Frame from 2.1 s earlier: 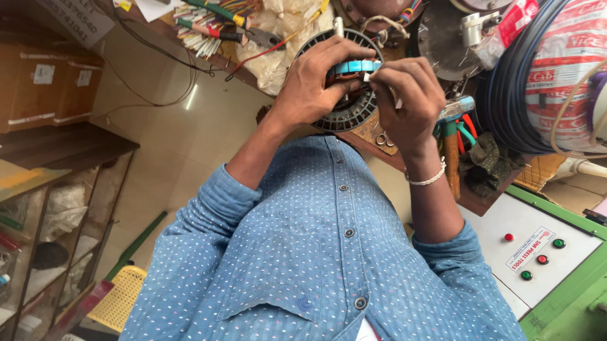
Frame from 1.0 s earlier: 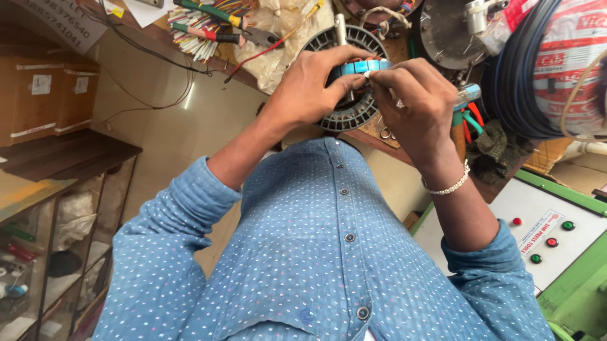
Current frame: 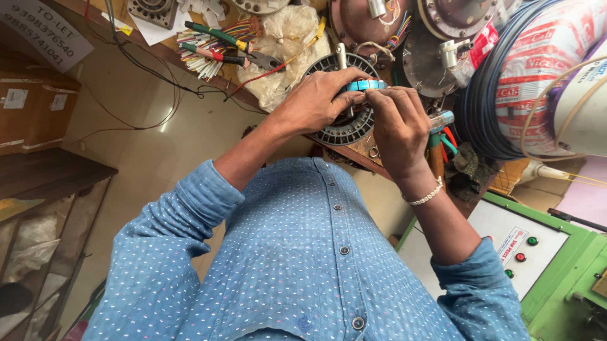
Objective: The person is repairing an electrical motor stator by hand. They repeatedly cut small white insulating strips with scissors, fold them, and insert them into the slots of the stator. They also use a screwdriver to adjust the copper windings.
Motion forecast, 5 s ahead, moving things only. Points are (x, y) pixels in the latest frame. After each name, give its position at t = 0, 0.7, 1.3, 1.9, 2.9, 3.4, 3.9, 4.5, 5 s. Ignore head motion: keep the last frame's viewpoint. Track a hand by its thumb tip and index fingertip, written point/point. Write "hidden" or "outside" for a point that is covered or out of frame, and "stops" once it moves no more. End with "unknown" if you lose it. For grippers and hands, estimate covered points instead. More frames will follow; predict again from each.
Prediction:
blue motor stator with copper windings and shaft: (351, 88) (349, 111) (350, 115) (352, 114) (359, 102) (359, 105) (362, 104) (353, 109) (351, 108)
green-handled screwdriver: (404, 83) (404, 83) (404, 83) (404, 83) (396, 83) (384, 79) (448, 92) (418, 115) (411, 104)
left hand: (363, 97)/(367, 78) (362, 127)/(353, 96) (363, 129)/(348, 106) (363, 126)/(347, 106) (360, 116)/(354, 97) (366, 121)/(359, 95) (377, 115)/(373, 93) (366, 120)/(366, 97) (366, 119)/(370, 93)
right hand: (377, 99)/(372, 91) (358, 125)/(366, 95) (357, 125)/(365, 102) (360, 124)/(367, 103) (401, 88)/(408, 97) (386, 80)/(397, 81) (454, 87)/(455, 80) (403, 114)/(421, 102) (390, 103)/(400, 87)

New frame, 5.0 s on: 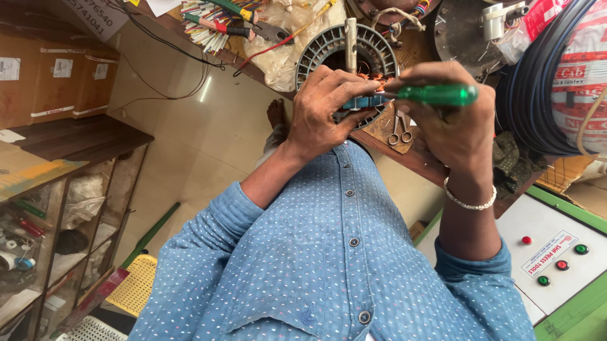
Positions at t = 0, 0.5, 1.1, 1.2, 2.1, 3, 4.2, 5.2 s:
blue motor stator with copper windings and shaft: (354, 98) (354, 86) (350, 61) (349, 62) (349, 59) (357, 59) (356, 96) (364, 87)
green-handled screwdriver: (422, 95) (417, 65) (431, 42) (431, 37) (420, 52) (478, 55) (443, 110) (464, 76)
left hand: (371, 110)/(375, 82) (374, 101)/(372, 67) (359, 75)/(364, 39) (358, 71)/(363, 41) (361, 68)/(364, 36) (369, 62)/(365, 33) (362, 122)/(361, 90) (374, 98)/(371, 77)
right hand: (397, 94)/(407, 76) (388, 77)/(409, 48) (403, 50)/(418, 32) (406, 45)/(413, 27) (395, 53)/(399, 41) (470, 54)/(473, 40) (420, 109)/(426, 94) (441, 75)/(454, 54)

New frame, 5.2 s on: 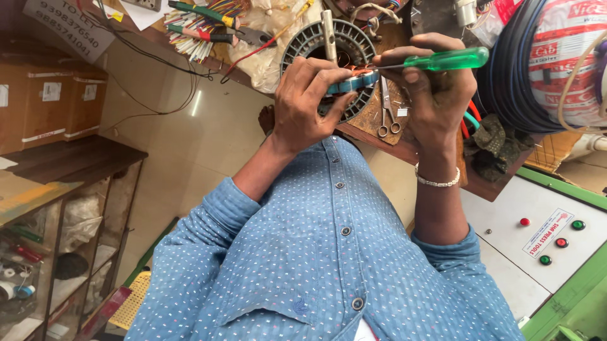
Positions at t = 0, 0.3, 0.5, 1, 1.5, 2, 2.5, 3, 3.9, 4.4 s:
blue motor stator with copper windings and shaft: (340, 82) (338, 82) (336, 82) (336, 85) (334, 91) (335, 94) (335, 82) (332, 57) (336, 57) (358, 44)
green-handled screwdriver: (429, 63) (482, 64) (483, 63) (432, 77) (410, 78) (416, 83) (406, 43) (484, 56) (386, 46) hidden
left hand: (351, 92)/(344, 72) (354, 90)/(342, 78) (354, 94)/(340, 80) (353, 97)/(351, 60) (352, 104)/(355, 70) (352, 111)/(357, 76) (353, 93)/(359, 59) (324, 72)/(321, 34) (333, 71)/(342, 31) (262, 69)/(260, 63)
right hand: (410, 64)/(420, 43) (469, 60)/(488, 36) (465, 69)/(476, 47) (413, 83)/(417, 57) (391, 82)/(396, 63) (392, 88)/(399, 62) (385, 55)/(391, 25) (483, 57)/(482, 42) (414, 74)/(418, 64) (411, 123)/(415, 115)

